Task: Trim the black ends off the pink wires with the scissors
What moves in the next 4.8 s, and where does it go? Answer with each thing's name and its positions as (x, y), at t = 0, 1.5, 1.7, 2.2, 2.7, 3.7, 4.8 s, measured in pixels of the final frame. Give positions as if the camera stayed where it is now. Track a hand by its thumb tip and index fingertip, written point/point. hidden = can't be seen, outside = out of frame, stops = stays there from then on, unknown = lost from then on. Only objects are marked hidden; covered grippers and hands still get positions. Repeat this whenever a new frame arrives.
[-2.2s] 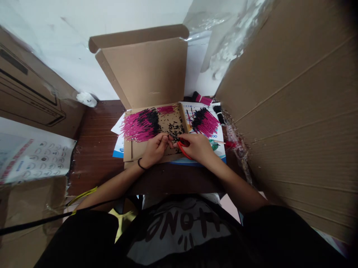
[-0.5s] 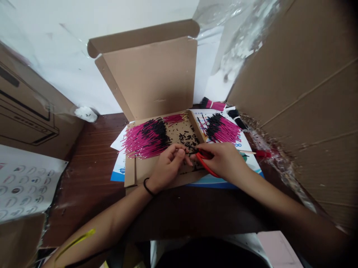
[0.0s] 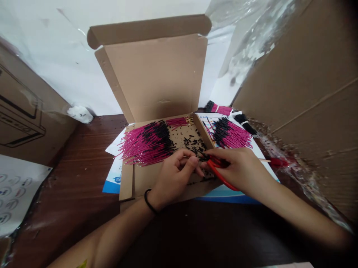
orange-handled scissors: (215, 167) (219, 162) (220, 156) (192, 171) (181, 167) (157, 158) (157, 158)
small bunch of pink and black wires: hidden hidden hidden hidden hidden (230, 134) (221, 137)
left hand: (202, 156)/(198, 162) (198, 154)/(190, 157) (197, 154)/(191, 157) (187, 159)/(185, 165) (179, 144)/(177, 153) (208, 134)/(199, 139) (219, 138)/(210, 145)
right hand: (205, 161)/(202, 158) (206, 156)/(205, 144) (210, 150)/(208, 137) (186, 163)/(183, 156) (175, 149)/(165, 146) (239, 125)/(232, 125) (214, 140)/(209, 138)

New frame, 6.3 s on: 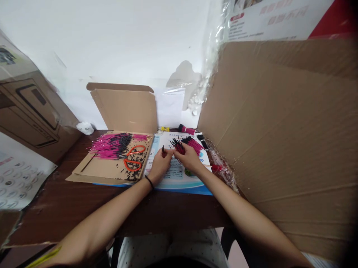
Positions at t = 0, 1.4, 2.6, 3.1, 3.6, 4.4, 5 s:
gathered bundle of pink and black wires: (164, 153) (155, 151) (158, 151) (154, 148) (150, 148) (156, 149) (155, 149)
small bunch of pink and black wires: (180, 147) (186, 143) (179, 147) (182, 145) (186, 144) (178, 149) (180, 147)
left hand: (174, 148)/(170, 154) (156, 142)/(155, 148) (160, 140)/(159, 148) (160, 140)/(157, 148) (153, 138)/(152, 148) (159, 141)/(160, 148) (157, 139)/(158, 146)
right hand: (173, 150)/(175, 151) (180, 142)/(181, 145) (172, 149)/(172, 151) (174, 146)/(175, 151) (179, 142)/(179, 144) (170, 149)/(173, 152) (172, 146)/(175, 150)

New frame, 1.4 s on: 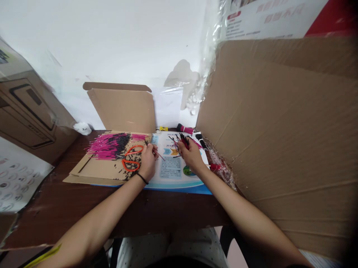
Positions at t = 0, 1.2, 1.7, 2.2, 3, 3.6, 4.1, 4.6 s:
small bunch of pink and black wires: (185, 142) (177, 147) (180, 145) (184, 144) (176, 148) (178, 146) (180, 145) (176, 148)
right hand: (178, 142)/(179, 145) (170, 149)/(171, 151) (172, 145)/(174, 151) (177, 141)/(177, 144) (168, 149)/(171, 151) (170, 145)/(173, 150) (172, 144)/(173, 150) (168, 149)/(172, 150)

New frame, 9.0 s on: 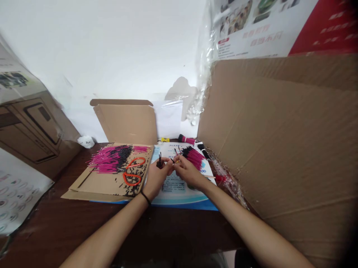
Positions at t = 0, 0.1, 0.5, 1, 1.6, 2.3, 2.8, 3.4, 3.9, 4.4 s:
gathered bundle of pink and black wires: (160, 165) (159, 165) (159, 168) (159, 173) (159, 176) (160, 170) (160, 172) (156, 168) (159, 170) (154, 169)
small bunch of pink and black wires: hidden hidden hidden hidden (191, 156) (175, 160) (178, 159) (178, 159) (181, 156) (182, 156)
left hand: (173, 161)/(171, 162) (173, 161)/(169, 161) (165, 157)/(162, 162) (162, 158)/(158, 165) (162, 162)/(159, 164) (173, 160)/(168, 164) (163, 158)/(161, 162) (164, 155)/(162, 162) (162, 154)/(160, 162) (156, 155)/(154, 162)
right hand: (172, 165)/(173, 163) (171, 165)/(173, 164) (172, 161)/(173, 165) (179, 159)/(184, 160) (196, 151)/(196, 151) (170, 163)/(172, 166) (171, 161)/(174, 166) (171, 161)/(174, 168) (175, 156)/(177, 162) (174, 159)/(177, 162)

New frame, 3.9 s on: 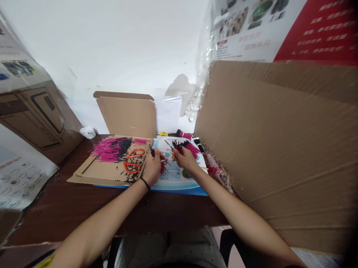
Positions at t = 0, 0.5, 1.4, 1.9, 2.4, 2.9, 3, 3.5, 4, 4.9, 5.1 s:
small bunch of pink and black wires: (178, 148) (179, 148) (176, 152) (176, 150) (173, 152) (173, 151) (171, 156) (175, 151) (179, 148) (176, 150) (173, 154)
right hand: (173, 148)/(174, 154) (172, 150)/(174, 153) (168, 152)/(170, 156) (170, 151)/(169, 156) (167, 153)/(170, 157) (168, 151)/(167, 158) (165, 155)/(167, 162) (168, 152)/(170, 157) (172, 148)/(173, 153) (171, 150)/(173, 153) (166, 154)/(169, 157)

